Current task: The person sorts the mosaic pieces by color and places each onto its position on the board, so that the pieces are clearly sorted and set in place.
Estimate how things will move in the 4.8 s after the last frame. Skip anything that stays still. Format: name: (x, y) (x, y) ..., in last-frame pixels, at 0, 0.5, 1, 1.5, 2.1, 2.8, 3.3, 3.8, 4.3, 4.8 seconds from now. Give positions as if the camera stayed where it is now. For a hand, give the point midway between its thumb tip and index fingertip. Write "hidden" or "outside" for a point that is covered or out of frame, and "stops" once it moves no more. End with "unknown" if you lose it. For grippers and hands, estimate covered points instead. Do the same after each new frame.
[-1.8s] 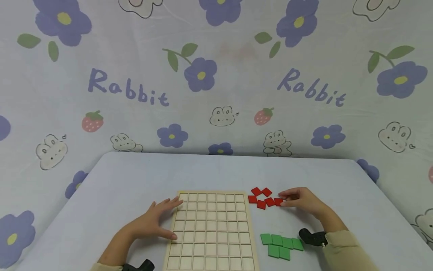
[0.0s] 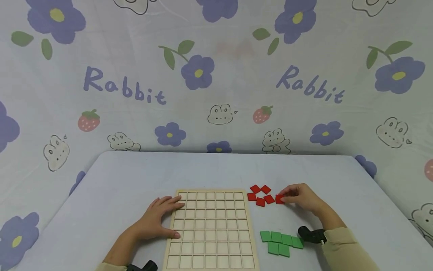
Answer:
red square tile: (279, 199) (281, 196) (270, 191) (245, 189) (225, 189) (202, 198) (186, 207) (181, 213) stops
right hand: (277, 191) (278, 187) (269, 182) (248, 181) (229, 182) (209, 189) (196, 197) (190, 202) (188, 204) (188, 205)

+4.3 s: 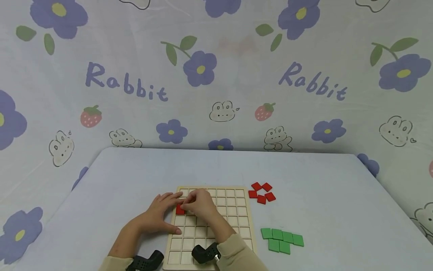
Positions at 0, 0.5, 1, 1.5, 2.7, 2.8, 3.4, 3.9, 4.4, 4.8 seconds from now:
right hand: (190, 200) (190, 202) (190, 202) (205, 200) (248, 185) (251, 184) (263, 184) (268, 186) stops

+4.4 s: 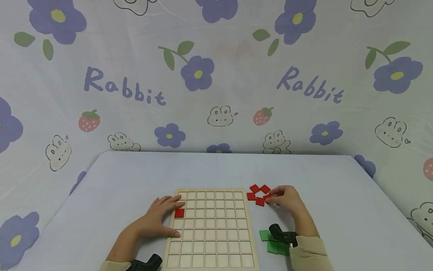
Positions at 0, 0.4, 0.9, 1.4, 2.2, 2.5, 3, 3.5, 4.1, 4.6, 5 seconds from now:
red square tile: (267, 198) (267, 198) (267, 198) (262, 195) (241, 195) (232, 195) (218, 198) (201, 205) (190, 212) stops
right hand: (267, 192) (266, 191) (268, 188) (261, 186) (244, 185) (235, 185) (221, 189) (205, 195) (195, 200) (192, 203) (192, 204)

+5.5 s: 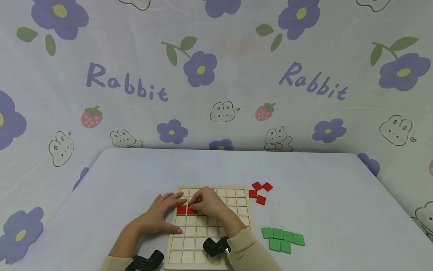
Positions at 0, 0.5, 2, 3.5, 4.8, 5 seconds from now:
right hand: (196, 200) (200, 197) (245, 181) (266, 180) stops

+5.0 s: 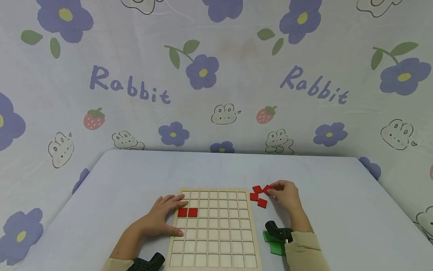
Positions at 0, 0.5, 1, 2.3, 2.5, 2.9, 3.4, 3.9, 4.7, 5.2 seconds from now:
red square tile: (267, 190) (265, 188) (258, 188) (234, 194) (226, 195) (215, 197) (204, 200) (204, 207) (204, 211) (204, 211)
right hand: (268, 184) (266, 181) (259, 182) (237, 187) (230, 187) (220, 188) (210, 191) (209, 196) (209, 201) (209, 200)

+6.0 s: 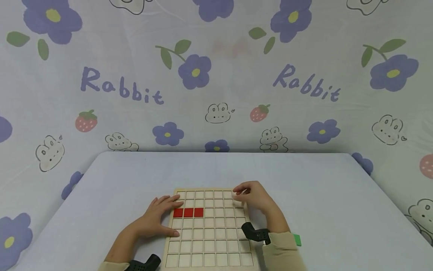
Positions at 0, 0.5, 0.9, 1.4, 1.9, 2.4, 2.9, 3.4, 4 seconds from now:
red square tile: (257, 202) (257, 202) (257, 201) (259, 200) (258, 200) (254, 199) (244, 198) (237, 197) (228, 197)
right hand: (236, 189) (247, 189) (257, 193) (258, 195) (259, 195) (256, 192) (248, 189) (241, 189) (232, 189)

